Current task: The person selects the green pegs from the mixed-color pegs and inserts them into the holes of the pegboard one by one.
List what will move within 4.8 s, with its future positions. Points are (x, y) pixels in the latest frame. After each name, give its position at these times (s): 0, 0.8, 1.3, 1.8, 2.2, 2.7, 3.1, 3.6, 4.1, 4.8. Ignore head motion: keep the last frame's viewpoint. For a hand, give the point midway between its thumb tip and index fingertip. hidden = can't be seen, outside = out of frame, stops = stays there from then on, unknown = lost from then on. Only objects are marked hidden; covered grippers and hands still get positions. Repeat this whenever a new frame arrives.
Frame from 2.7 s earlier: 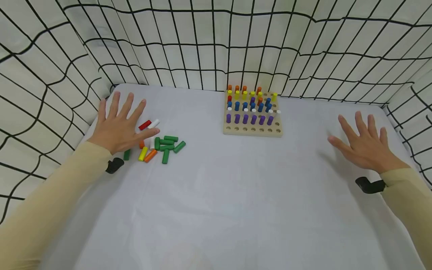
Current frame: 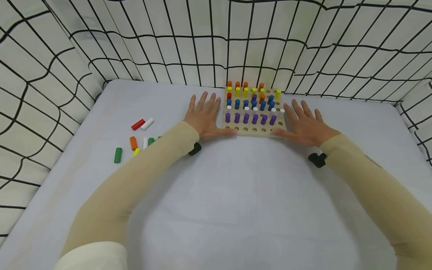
wooden pegboard with colored pegs: (254, 113) (255, 113) (254, 113) (253, 120) (251, 126) (247, 135) (245, 141) (243, 149) stops
right hand: (270, 118) (265, 118) (264, 119) (263, 128) (261, 136) (259, 146) (258, 153) (256, 162) (255, 166) unknown

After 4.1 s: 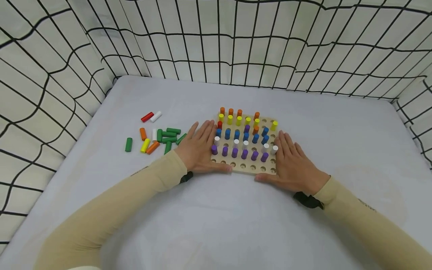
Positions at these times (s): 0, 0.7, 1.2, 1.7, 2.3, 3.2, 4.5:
left hand: (215, 146) (205, 136) (181, 117) (164, 106) (156, 112) (166, 127) (170, 125)

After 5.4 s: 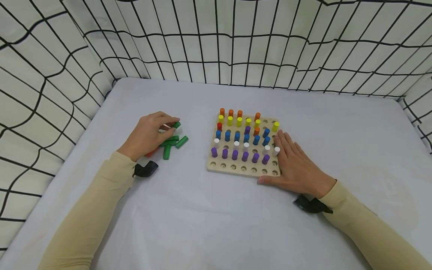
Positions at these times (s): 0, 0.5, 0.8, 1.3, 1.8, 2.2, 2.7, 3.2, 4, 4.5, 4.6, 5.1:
green peg: (175, 126) (177, 124) (178, 124) (182, 125) (188, 126) (198, 132) (205, 136) (219, 139) (241, 144) (254, 149) (256, 150) (267, 155)
left hand: (169, 126) (170, 126) (171, 126) (175, 125) (181, 123) (190, 130) (197, 136) (210, 138) (231, 144) (243, 148) (246, 148) (256, 155)

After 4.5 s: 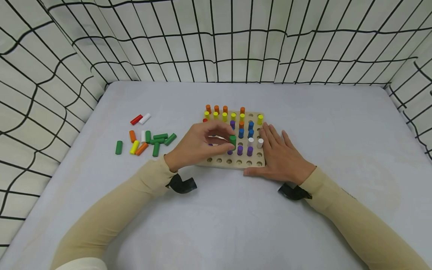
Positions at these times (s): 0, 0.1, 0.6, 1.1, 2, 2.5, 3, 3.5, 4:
green peg: (233, 142) (235, 143) (245, 147) (250, 151) (257, 155) (260, 157) (261, 160) stops
left hand: (224, 141) (226, 142) (236, 148) (242, 151) (249, 155) (252, 157) stops

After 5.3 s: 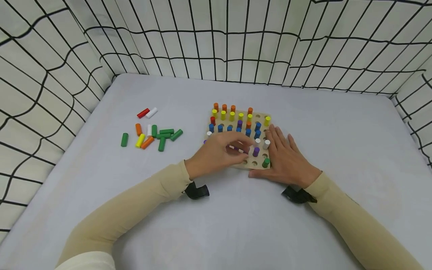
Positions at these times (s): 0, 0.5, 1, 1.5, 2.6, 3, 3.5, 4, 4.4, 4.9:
green peg: (167, 131) (167, 131) (167, 131) (167, 131) (167, 131) (169, 129) (170, 127) (171, 126) (172, 122) (173, 121)
left hand: (241, 151) (219, 142) (199, 131) (182, 123) (165, 126) (165, 128) (165, 127) (166, 126) (167, 123) (166, 122)

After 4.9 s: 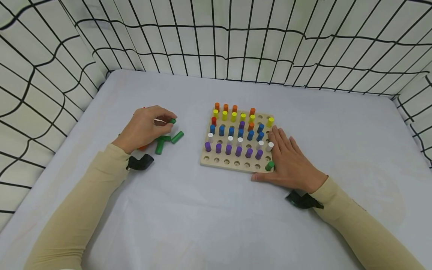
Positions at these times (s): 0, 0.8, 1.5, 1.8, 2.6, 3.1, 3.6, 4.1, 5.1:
green peg: (172, 121) (174, 121) (180, 119) (182, 120) (202, 127) (214, 130) (223, 132) (235, 136) (252, 149)
left hand: (165, 123) (167, 123) (172, 121) (175, 122) (194, 130) (206, 133) (215, 134) (228, 138) (243, 151)

